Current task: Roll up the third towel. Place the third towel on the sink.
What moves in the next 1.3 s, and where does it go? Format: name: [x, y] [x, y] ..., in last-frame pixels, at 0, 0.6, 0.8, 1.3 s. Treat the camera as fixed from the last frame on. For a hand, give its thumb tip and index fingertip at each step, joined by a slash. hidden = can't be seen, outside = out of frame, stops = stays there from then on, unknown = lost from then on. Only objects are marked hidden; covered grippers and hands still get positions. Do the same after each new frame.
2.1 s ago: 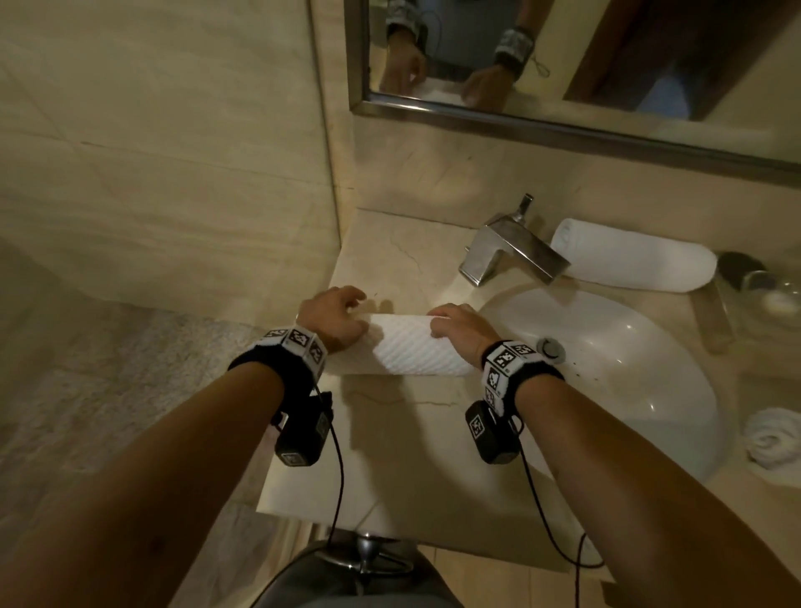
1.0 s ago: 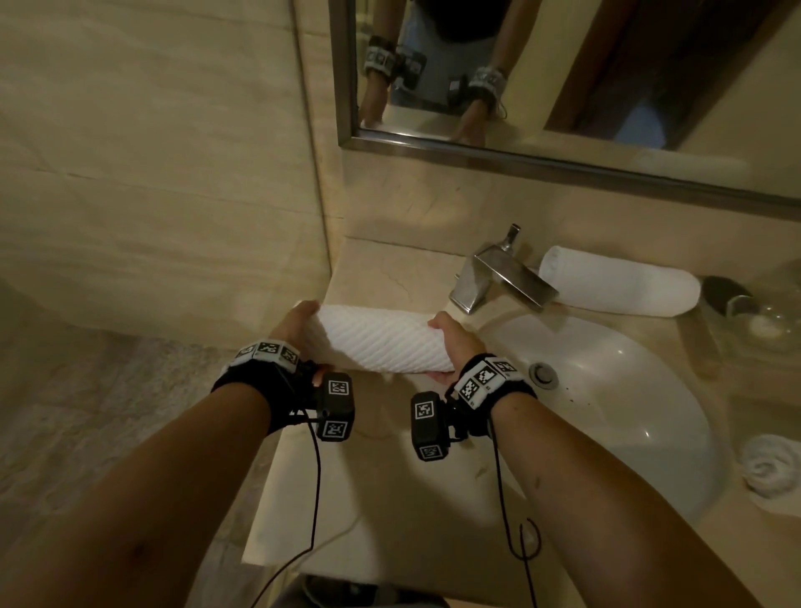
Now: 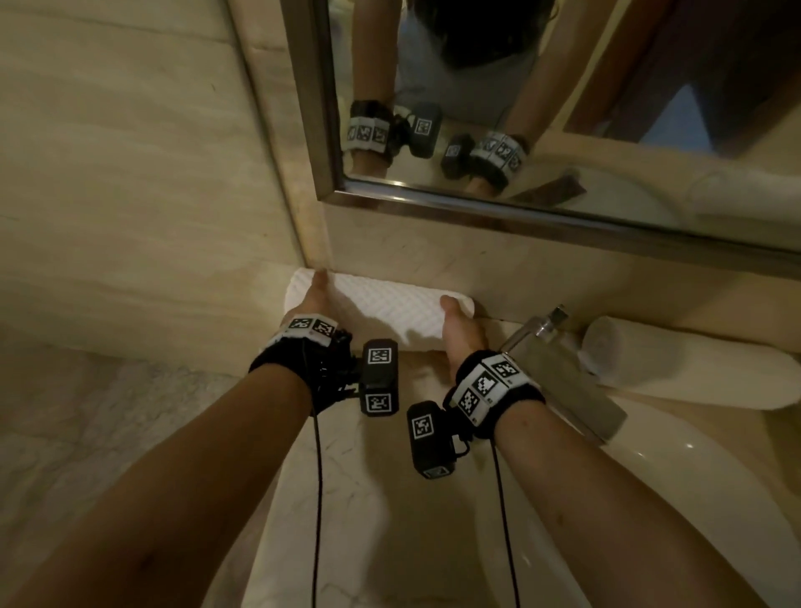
left hand: [325, 271]/[322, 302] [348, 278]/[350, 302] [346, 277]/[351, 296] [370, 332]/[358, 354]
right hand: [440, 286]/[449, 313] [447, 300]/[441, 313] [447, 294]/[443, 314] [446, 336]/[453, 349]

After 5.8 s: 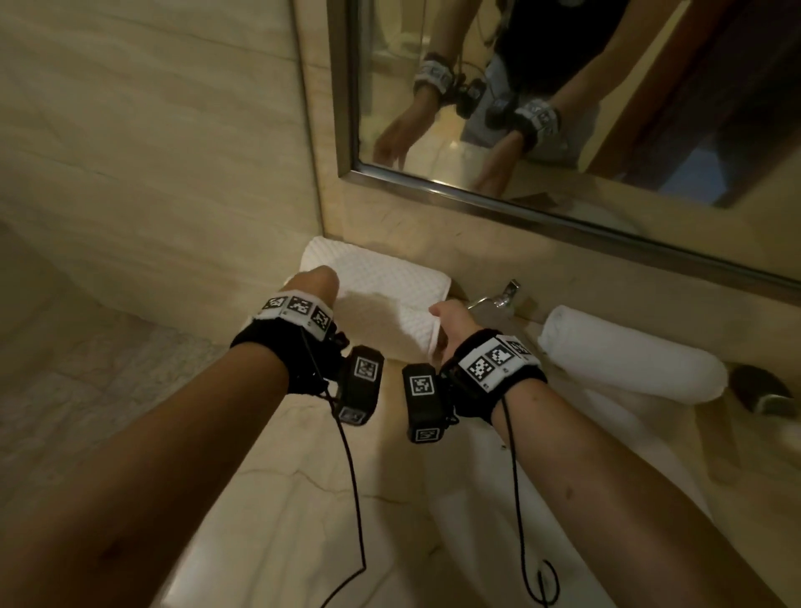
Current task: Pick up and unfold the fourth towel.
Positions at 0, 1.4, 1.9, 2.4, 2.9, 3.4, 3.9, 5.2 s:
rolled white textured towel: [632, 355] [634, 354] [648, 365] [672, 351] [429, 312] [366, 372] [340, 360] [358, 374]
left hand: [332, 302]/[314, 292] [581, 312]/[554, 316] [606, 312]/[583, 332] [635, 284]/[585, 305] [348, 266]/[359, 287] [301, 323]/[298, 331] [303, 346]/[275, 325] [348, 275]/[346, 292]
right hand: [420, 303]/[428, 319] [699, 336]/[687, 383] [727, 361]/[692, 373] [769, 359]/[728, 366] [510, 289]/[499, 300] [428, 365]/[415, 373] [391, 345]/[395, 363] [418, 267]/[422, 284]

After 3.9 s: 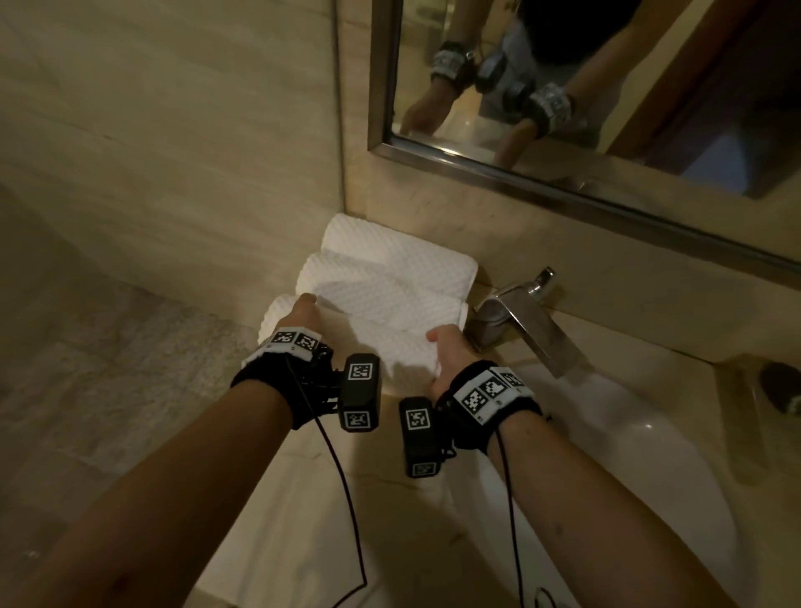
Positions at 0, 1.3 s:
rolled white textured towel: [363, 345] [382, 360]
left hand: [326, 329]/[296, 306] [374, 257]/[372, 275]
right hand: [417, 331]/[417, 349] [448, 250]/[447, 269]

